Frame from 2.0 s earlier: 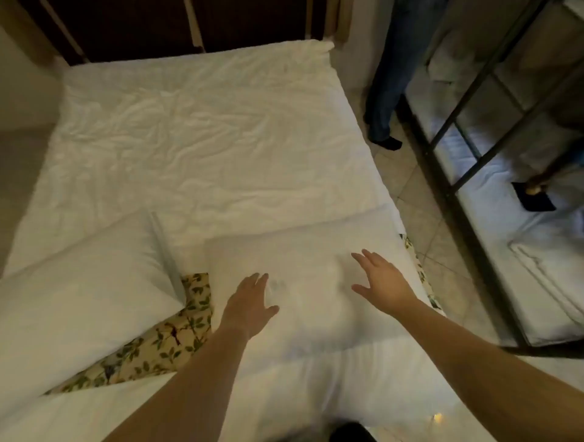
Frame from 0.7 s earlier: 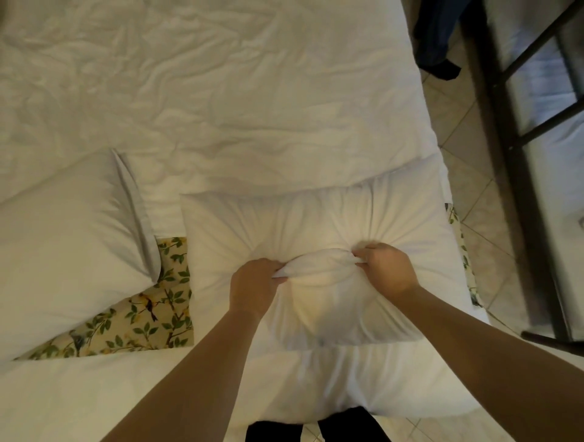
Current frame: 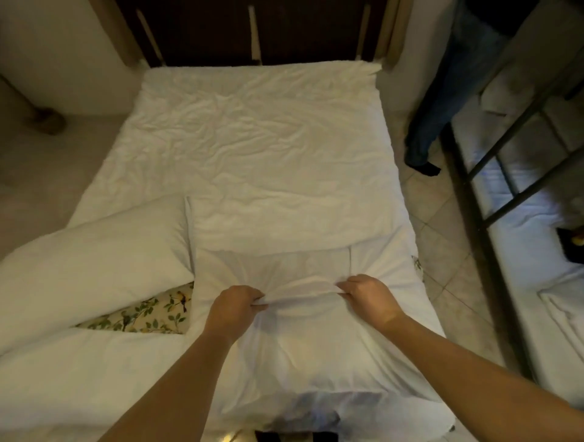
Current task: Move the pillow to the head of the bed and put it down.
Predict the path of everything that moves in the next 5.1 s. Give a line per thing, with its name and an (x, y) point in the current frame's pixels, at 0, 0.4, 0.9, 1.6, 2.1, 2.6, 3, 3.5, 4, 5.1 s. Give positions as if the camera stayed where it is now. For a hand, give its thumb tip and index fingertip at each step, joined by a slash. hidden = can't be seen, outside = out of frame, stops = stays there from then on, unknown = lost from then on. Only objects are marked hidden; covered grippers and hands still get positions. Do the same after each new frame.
white pillow: (310, 319) (271, 370) outside outside outside outside outside outside outside outside
left hand: (267, 303)/(263, 304) (216, 366)/(214, 383) outside outside outside outside outside outside outside outside
right hand: (342, 296)/(340, 290) (319, 335)/(306, 336) (161, 395)/(144, 400) outside outside outside outside outside outside outside

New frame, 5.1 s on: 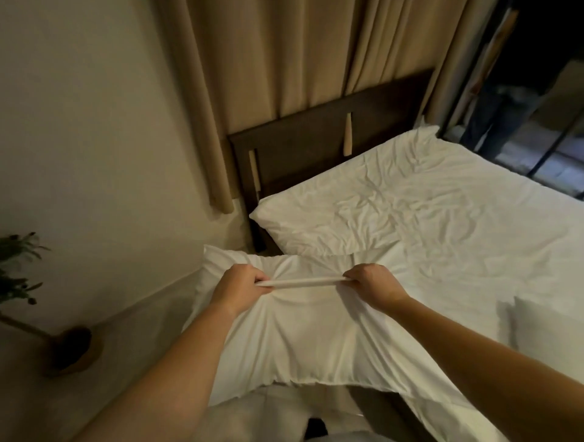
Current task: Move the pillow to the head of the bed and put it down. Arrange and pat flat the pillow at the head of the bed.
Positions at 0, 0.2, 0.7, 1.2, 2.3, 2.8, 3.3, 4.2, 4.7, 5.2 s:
white pillow: (306, 319) (315, 270) (327, 195) (345, 152) (402, 149) (408, 134) (397, 148) stops
left hand: (272, 289)/(270, 287) (283, 239)/(279, 240) (306, 163)/(301, 165) (329, 113)/(328, 113) (393, 131)/(388, 134) (402, 122)/(399, 126) (396, 137)/(390, 133) (389, 142)/(385, 136) (390, 140)/(386, 132) (390, 146)/(386, 141)
right hand: (347, 280)/(345, 279) (349, 237)/(352, 240) (355, 168)/(353, 169) (376, 115)/(375, 114) (426, 128)/(422, 125) (424, 110)/(421, 109) (409, 126)/(412, 122) (409, 131)/(412, 127) (411, 124)/(415, 119) (413, 135)/(418, 132)

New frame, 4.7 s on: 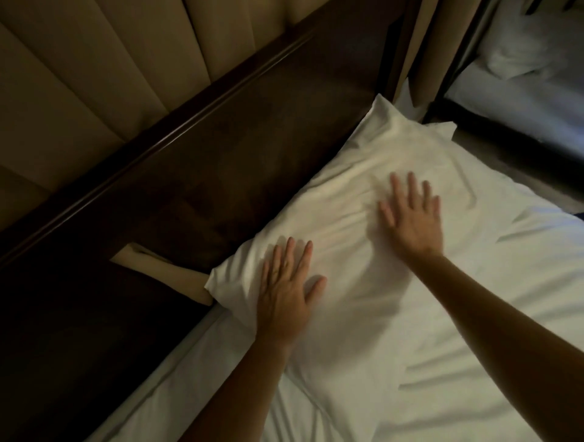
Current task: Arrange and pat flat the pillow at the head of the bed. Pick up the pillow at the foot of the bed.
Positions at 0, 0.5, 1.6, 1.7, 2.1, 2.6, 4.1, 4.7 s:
left hand: (322, 278)/(306, 243) (326, 292)/(313, 262) (232, 352)/(224, 316) (202, 383)/(199, 341) outside unknown
right hand: (386, 201)/(400, 174) (397, 227)/(410, 205) (324, 304)/(351, 267) (306, 336)/(337, 294) outside unknown

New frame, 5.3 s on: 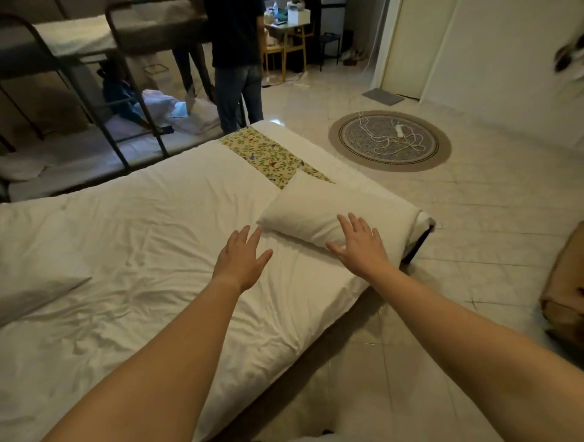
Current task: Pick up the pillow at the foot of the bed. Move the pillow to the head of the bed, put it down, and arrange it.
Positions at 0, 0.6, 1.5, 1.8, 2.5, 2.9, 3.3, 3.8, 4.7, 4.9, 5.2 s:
white pillow: (338, 217) (338, 217) (338, 217) (338, 217) (338, 216) (339, 210) (338, 213) (304, 224) (205, 312) (184, 324) (143, 338)
left hand: (270, 249)/(258, 226) (319, 198)/(313, 181) (326, 197)/(324, 181) (326, 201)/(326, 184) (327, 200)/(327, 196) (325, 194)/(323, 196) (316, 194)/(311, 197) (277, 214)/(269, 219) (141, 323)/(136, 337) (111, 348)/(106, 367) (71, 377)/(60, 407)
right hand: (329, 240)/(342, 215) (361, 208)/(376, 191) (357, 208)/(366, 192) (356, 211)/(366, 195) (360, 219)/(360, 211) (367, 213)/(364, 208) (361, 194)/(356, 192) (323, 198)/(322, 200) (205, 263)/(203, 262) (177, 275)/(172, 274) (134, 287)/(131, 288)

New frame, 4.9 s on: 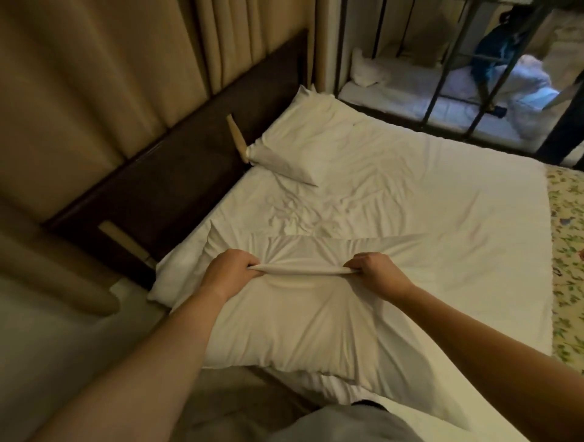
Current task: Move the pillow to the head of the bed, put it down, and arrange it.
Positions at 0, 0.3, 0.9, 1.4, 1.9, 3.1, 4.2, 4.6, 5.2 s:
white pillow: (312, 308) (287, 279) (241, 238) (211, 213) (217, 214) (223, 225) stops
left hand: (265, 271)/(252, 278) (238, 259)/(219, 269) (203, 228)/(186, 236) (190, 214)/(183, 221) (200, 219)/(192, 224) (197, 223)/(188, 215) (188, 226)/(178, 220) (191, 237)/(184, 227) (191, 236)/(184, 228)
right hand: (349, 276)/(347, 272) (318, 246)/(316, 245) (266, 200)/(260, 199) (231, 179)/(224, 177) (230, 184)/(225, 183) (244, 176)/(251, 171) (239, 184)/(248, 176) (217, 207)/(219, 196) (223, 202)/(229, 193)

